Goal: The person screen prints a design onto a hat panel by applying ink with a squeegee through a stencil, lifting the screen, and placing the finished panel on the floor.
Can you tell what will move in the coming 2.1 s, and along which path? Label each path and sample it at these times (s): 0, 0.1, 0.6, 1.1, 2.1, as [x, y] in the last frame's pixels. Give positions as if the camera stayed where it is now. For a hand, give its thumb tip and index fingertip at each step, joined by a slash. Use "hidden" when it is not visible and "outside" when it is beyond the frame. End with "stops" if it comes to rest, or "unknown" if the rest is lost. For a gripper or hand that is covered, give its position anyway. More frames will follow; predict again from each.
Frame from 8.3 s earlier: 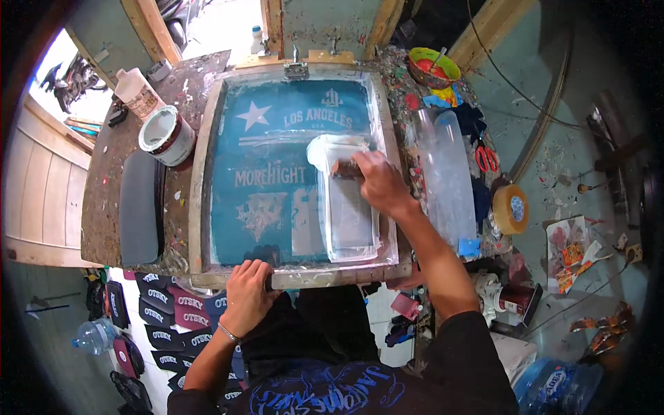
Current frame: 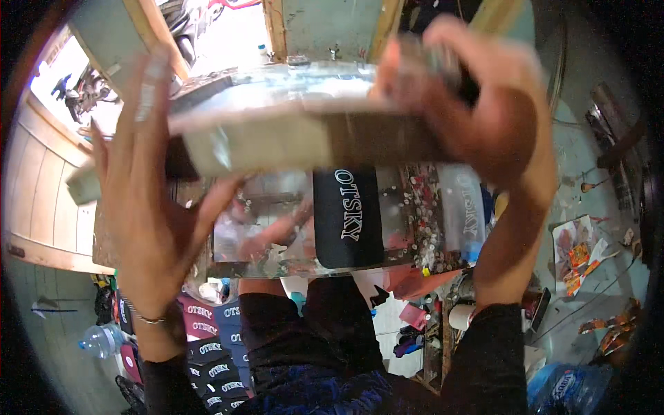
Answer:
wooden screen printing frame with teal mesh: [285, 109] [279, 147] [298, 184] stops
small wooden squeegee: [425, 71] [395, 175] [357, 239] [356, 241] [352, 193]
left hand: [252, 200]/[203, 94] [244, 248]/[216, 184] [285, 294]/[276, 275] stops
right hand: [383, 52]/[432, 74] [373, 191]/[413, 164] [371, 246]/[361, 222] [374, 241]/[361, 228] [369, 196]/[357, 182]

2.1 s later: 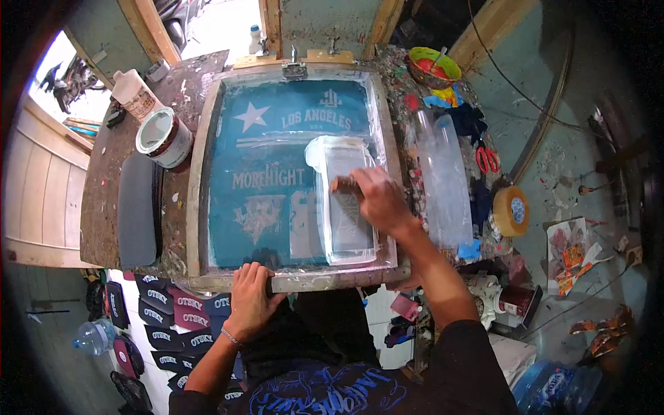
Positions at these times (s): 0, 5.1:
left hand: [283, 292]/[270, 273] [119, 203]/[117, 212]

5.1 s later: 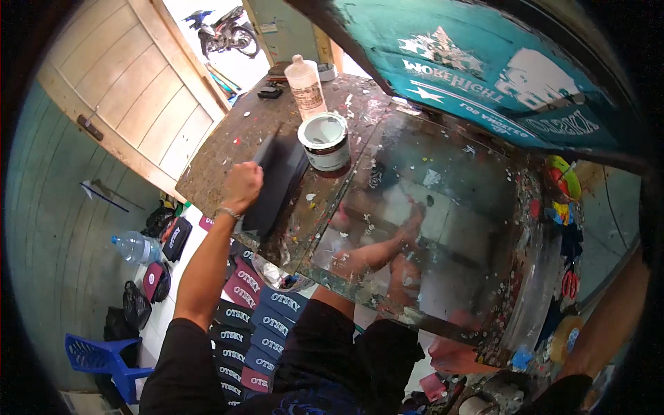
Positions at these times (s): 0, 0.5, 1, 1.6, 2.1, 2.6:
wooden screen printing frame with teal mesh: hidden hidden [523, 103] [534, 114] hidden hidden
dark grey OTSKY hat panel: [266, 176] [345, 275] [429, 258] [455, 261] stops
clear plastic alignment sheet with logo: [531, 296] [531, 296] [531, 296] [531, 296] [539, 299] [447, 259]
left hand: [260, 165]/[254, 170] [329, 257]/[331, 254] [403, 239]/[405, 245] [427, 252]/[421, 254] [527, 344]/[543, 326] [422, 282]/[432, 247]

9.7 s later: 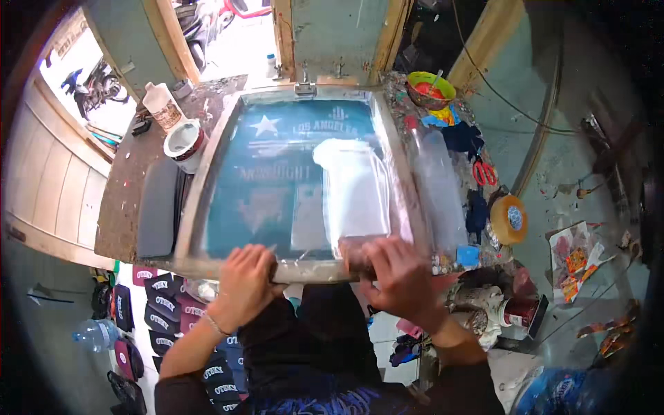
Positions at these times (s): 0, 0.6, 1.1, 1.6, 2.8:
small wooden squeegee: [361, 252] [358, 251] [354, 168] [339, 157] [356, 256]
left hand: [282, 283]/[270, 252] [294, 290]/[284, 271] stops
right hand: [364, 262]/[374, 238] [378, 251]/[363, 235] [365, 168]/[356, 159] [354, 153]/[341, 146] [371, 257]/[363, 247]

